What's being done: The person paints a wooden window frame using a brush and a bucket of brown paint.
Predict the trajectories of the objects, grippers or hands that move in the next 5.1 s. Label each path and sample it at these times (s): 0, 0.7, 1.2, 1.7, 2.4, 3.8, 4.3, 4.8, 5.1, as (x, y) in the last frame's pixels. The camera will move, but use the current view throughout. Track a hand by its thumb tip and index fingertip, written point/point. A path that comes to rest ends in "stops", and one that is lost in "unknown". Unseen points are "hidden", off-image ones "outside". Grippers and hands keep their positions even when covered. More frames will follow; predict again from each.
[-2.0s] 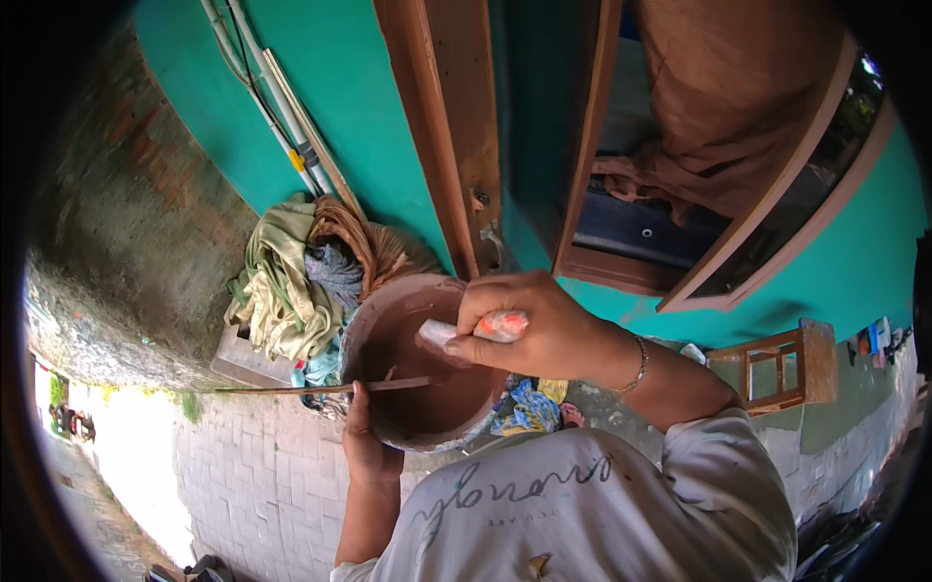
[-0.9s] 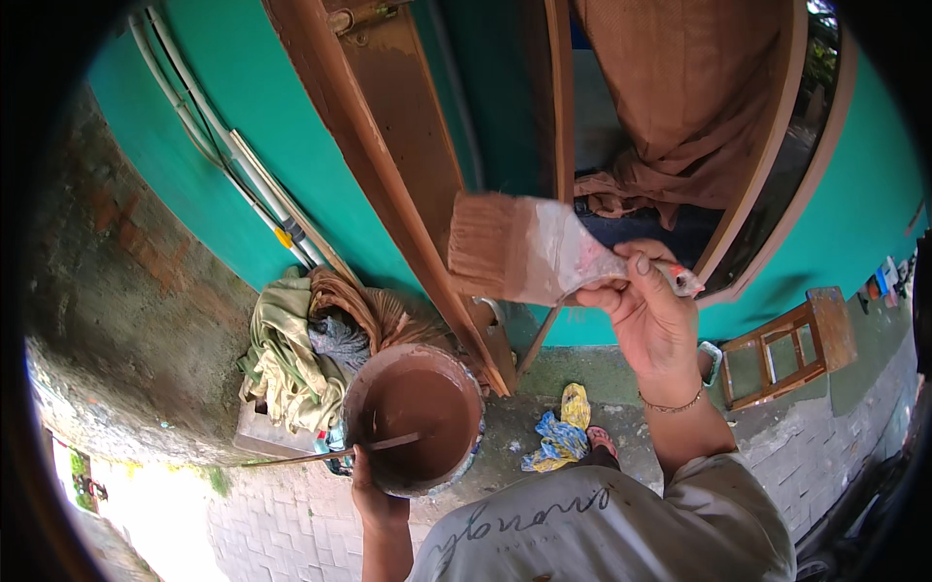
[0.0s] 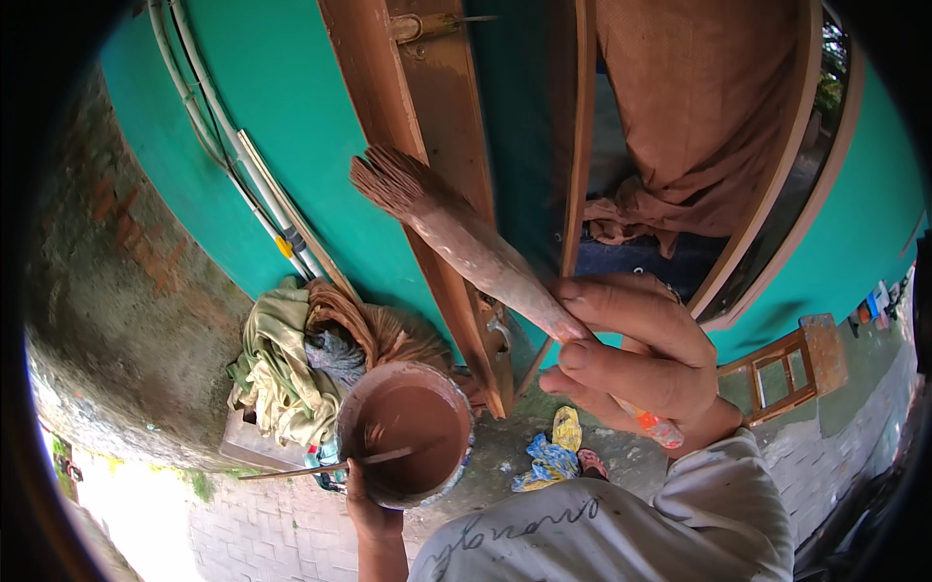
wide paintbrush with orange-marked handle: (488, 262) (492, 341) (489, 300) (484, 223) (494, 343) hidden hidden hidden hidden
bucket of brown paint: (405, 434) (377, 439) (375, 451) (374, 451) (372, 461) (439, 465) (407, 427) (366, 410) (373, 399)
thin wooden stirring stick: (329, 467) (310, 476) (312, 490) (308, 491) (308, 504) (375, 521) (338, 472) (299, 445) (306, 427)
left hand: (348, 460)/(368, 433) (326, 469)/(345, 442) (325, 482)/(343, 455) (324, 482)/(343, 456) (324, 496)/(342, 466) (406, 503)/(407, 483) (366, 461)/(372, 442) (322, 436)/(341, 422) (327, 421)/(345, 412)
right hand: (533, 370)/(558, 347) (510, 368)/(512, 362) (504, 357)/(516, 346) (513, 231)/(536, 230) (510, 358)/(528, 360) unknown

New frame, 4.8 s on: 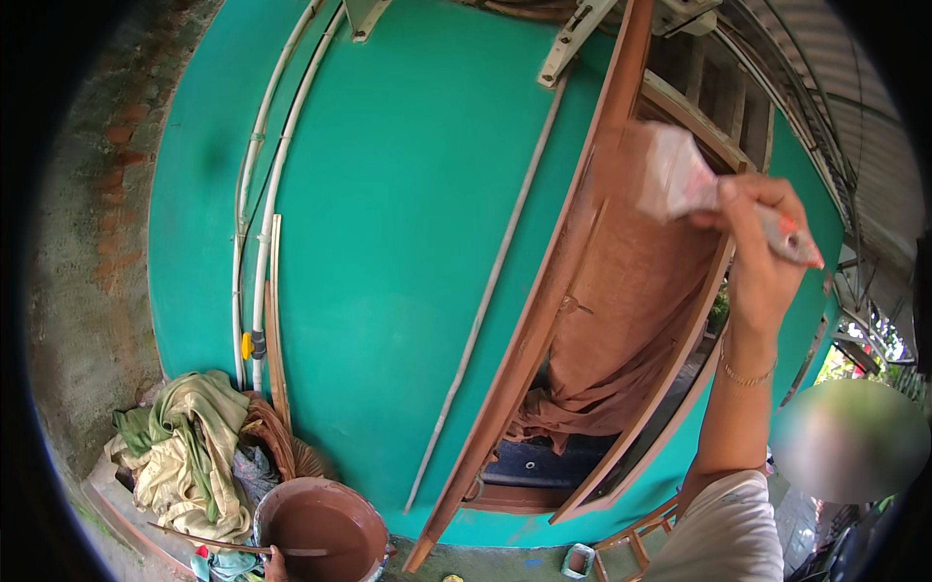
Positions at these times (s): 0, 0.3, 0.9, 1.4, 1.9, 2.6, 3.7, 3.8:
wide paintbrush with orange-marked handle: (687, 180) (626, 187) (641, 242) (658, 65) (605, 258) (544, 398) (464, 510) (449, 531)
bucket of brown paint: (320, 534) (328, 526) (327, 509) (331, 507) hidden hidden (327, 530) (326, 531)
thin wooden stirring stick: (236, 547) (244, 531) (242, 516) (248, 520) hidden hidden (242, 518) (241, 519)
left hand: (275, 546)/(282, 539) (282, 533)/(284, 530) (280, 520)/(288, 512) (283, 522)/(293, 512) unknown
right hand: (723, 183)/(732, 194) (633, 227)/(646, 218) (661, 255)/(666, 249) (658, 78)/(669, 71) (626, 287)/(618, 263) (556, 467)/(558, 455) (455, 565)/(456, 554) (449, 573)/(449, 562)

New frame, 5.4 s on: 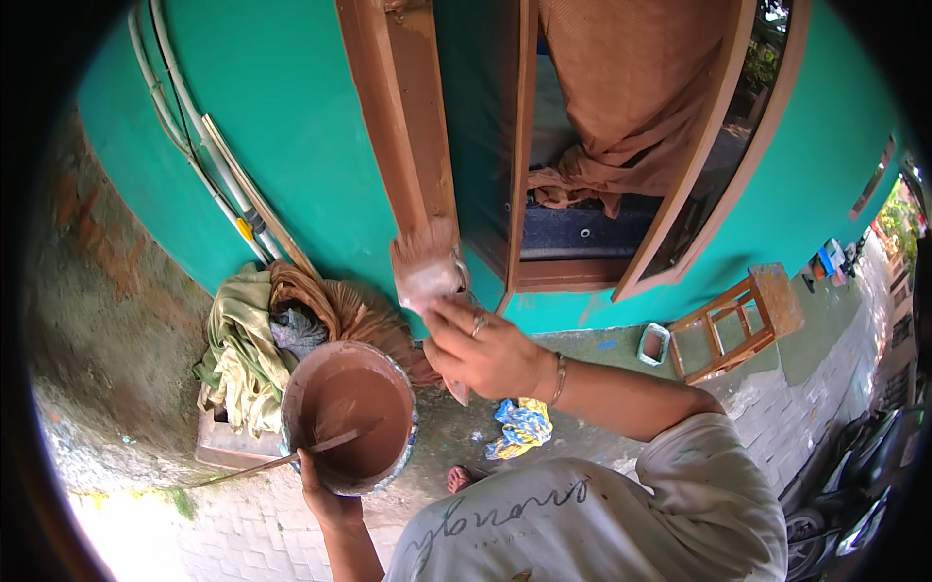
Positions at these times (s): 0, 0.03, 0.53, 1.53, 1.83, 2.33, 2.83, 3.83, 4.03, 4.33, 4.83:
wide paintbrush with orange-marked handle: (435, 295) (442, 328) (516, 300) (512, 276) (545, 217) (504, 266) (498, 287) (476, 313) (471, 348) (483, 344) (487, 352)
bucket of brown paint: (349, 418) (349, 419) (355, 421) (303, 399) (328, 425) (354, 453) (355, 458) (380, 482) (374, 489) (360, 484) (354, 480)
thin wooden stirring stick: (280, 461) (283, 460) (285, 462) (253, 443) (295, 473) (331, 514) (333, 523) (364, 553) (354, 560) (335, 553) (318, 544)
left hand: (297, 452)/(314, 422) (297, 451)/(315, 421) (302, 455)/(317, 425) (260, 437)/(269, 409) (298, 471)/(300, 439) (334, 510)/(326, 479) (331, 518)/(323, 485) (366, 546)/(351, 508) (356, 553)/(341, 517) (339, 546)/(329, 505) (324, 537)/(321, 501)
right hand: (448, 375)/(439, 352) (452, 385)/(443, 364) (536, 311)/(538, 299) (533, 289)/(534, 279) (572, 236)/(576, 221) (525, 277)/(525, 265) (517, 294)/(515, 286) (508, 351)/(497, 333) (499, 378)/(487, 365) (508, 372)/(502, 362) (503, 381)/(505, 370)

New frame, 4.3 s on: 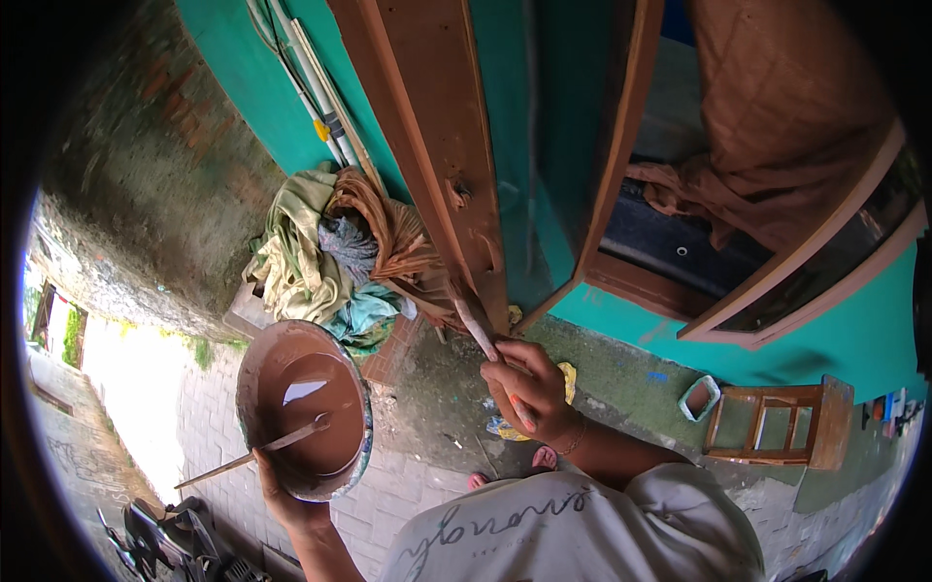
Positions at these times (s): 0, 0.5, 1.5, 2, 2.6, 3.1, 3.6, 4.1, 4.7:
wide paintbrush with orange-marked handle: (481, 335) (477, 346) (471, 319) (480, 324) (574, 285) (558, 244) (524, 325) (527, 311) (505, 340)
bucket of brown paint: (304, 410) (304, 404) (309, 401) (306, 389) (298, 383) (319, 388) (313, 381) (309, 391) (301, 354)
thin wooden stirring stick: (250, 457) (245, 442) (249, 433) (245, 418) (249, 411) (264, 418) (267, 415) (267, 428) (261, 383)
left hand: (254, 453)/(270, 415) (250, 440)/(270, 408) (253, 431)/(275, 402) (250, 417)/(270, 384) (249, 412)/(268, 380) (263, 420)/(291, 383) (266, 413)/(284, 380) (263, 428)/(279, 395) (258, 390)/(279, 357)
right hand: (495, 375)/(488, 364) (482, 383)/(483, 375) (477, 364)/(470, 346) (478, 360)/(479, 348) (595, 307)/(602, 297) (577, 260)/(581, 249) (533, 338)/(537, 331) (547, 325)/(545, 319) (519, 337)/(518, 339)

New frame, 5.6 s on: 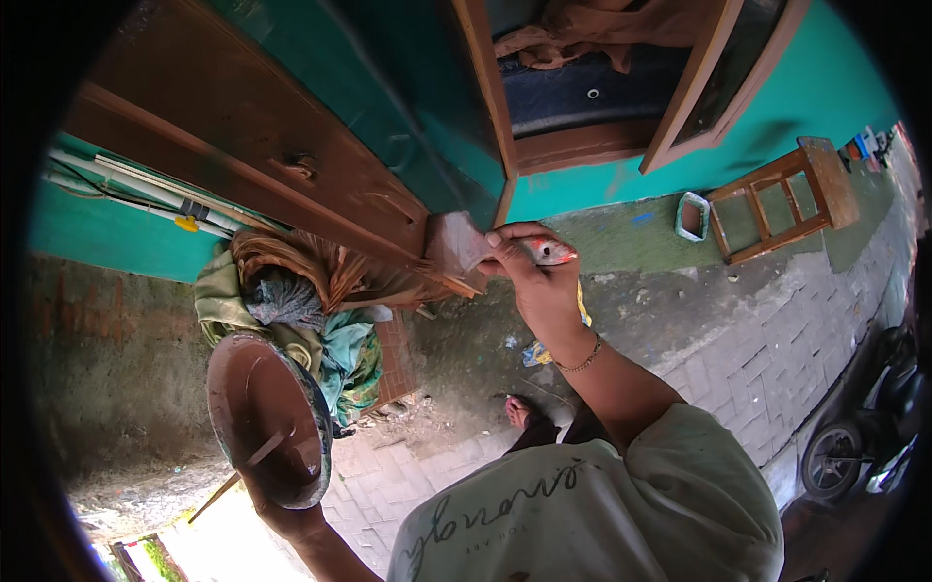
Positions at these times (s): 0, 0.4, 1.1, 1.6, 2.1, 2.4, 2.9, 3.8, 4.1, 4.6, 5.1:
wide paintbrush with orange-marked handle: (473, 246) (496, 267) (471, 318) (493, 311) (466, 299) (489, 317) (461, 396) (485, 370) (498, 359) (484, 352) (487, 334)
bucket of brown paint: (268, 420) (266, 403) (270, 419) (311, 437) (368, 440) (404, 429) (462, 390) (439, 383) (451, 375) (473, 354) (477, 343)
thin wooden stirring stick: (240, 474) (233, 454) (236, 466) (270, 486) (320, 495) (344, 505) (369, 502) (324, 427) (354, 406) (400, 377) (419, 360)
left hand: (240, 471)/(244, 435) (235, 448)/(244, 415) (243, 467)/(246, 429) (287, 492)/(295, 464) (347, 495)/(354, 465) (379, 482)/(386, 451) (429, 432)/(438, 406) (403, 404)/(414, 388) (420, 394)/(428, 378) (444, 370)/(451, 361) (456, 356)/(461, 351)
right hand: (497, 238)/(500, 236) (533, 260)/(529, 257) (478, 354)/(474, 344) (499, 338)/(499, 333) (491, 329)/(476, 321) (534, 322)/(525, 299) (482, 404)/(472, 388) (517, 334)/(508, 346) (525, 320)/(516, 332) (506, 359)/(500, 349) (501, 322)/(499, 324)

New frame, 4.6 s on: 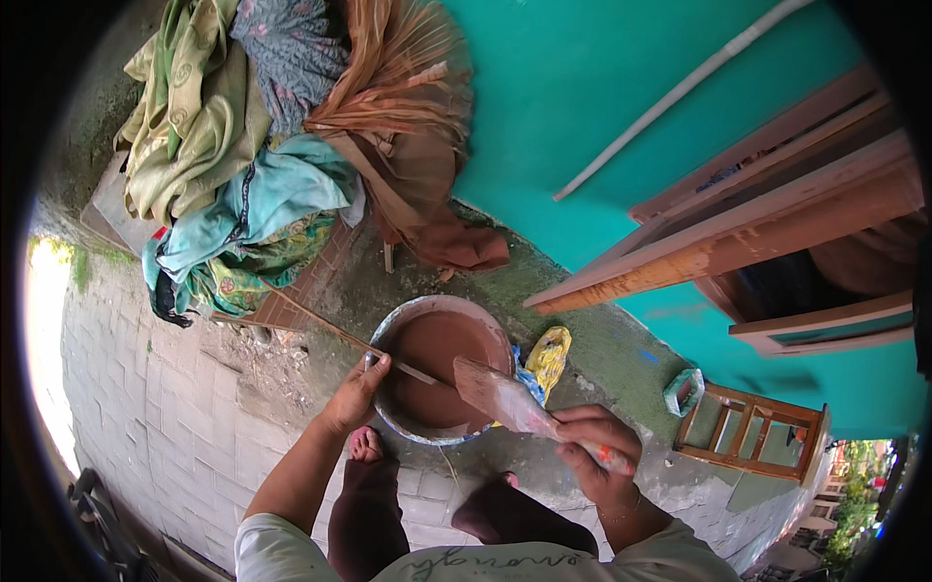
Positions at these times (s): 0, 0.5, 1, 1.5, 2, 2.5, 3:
wide paintbrush with orange-marked handle: (521, 407) (478, 359) (466, 351) (461, 339) (450, 352) (448, 351) (459, 357)
bucket of brown paint: (441, 370) (433, 348) (432, 335) (426, 322) (431, 330) (429, 341) (429, 341)
thin wooden stirring stick: (351, 338) (371, 318) (387, 309) (385, 308) (384, 313) (394, 343) (394, 343)
left hand: (384, 357)/(398, 351) (394, 342)/(403, 339) (403, 324)/(408, 323) (402, 311)/(405, 311) (407, 319)/(401, 320) (401, 348)/(392, 340) (413, 231)/(424, 201)
right hand: (553, 446)/(561, 426) (514, 360)/(506, 360) (503, 336)/(494, 341) (476, 348)/(481, 341) (459, 364)/(467, 360) (454, 363)/(462, 360) (460, 370)/(468, 366)

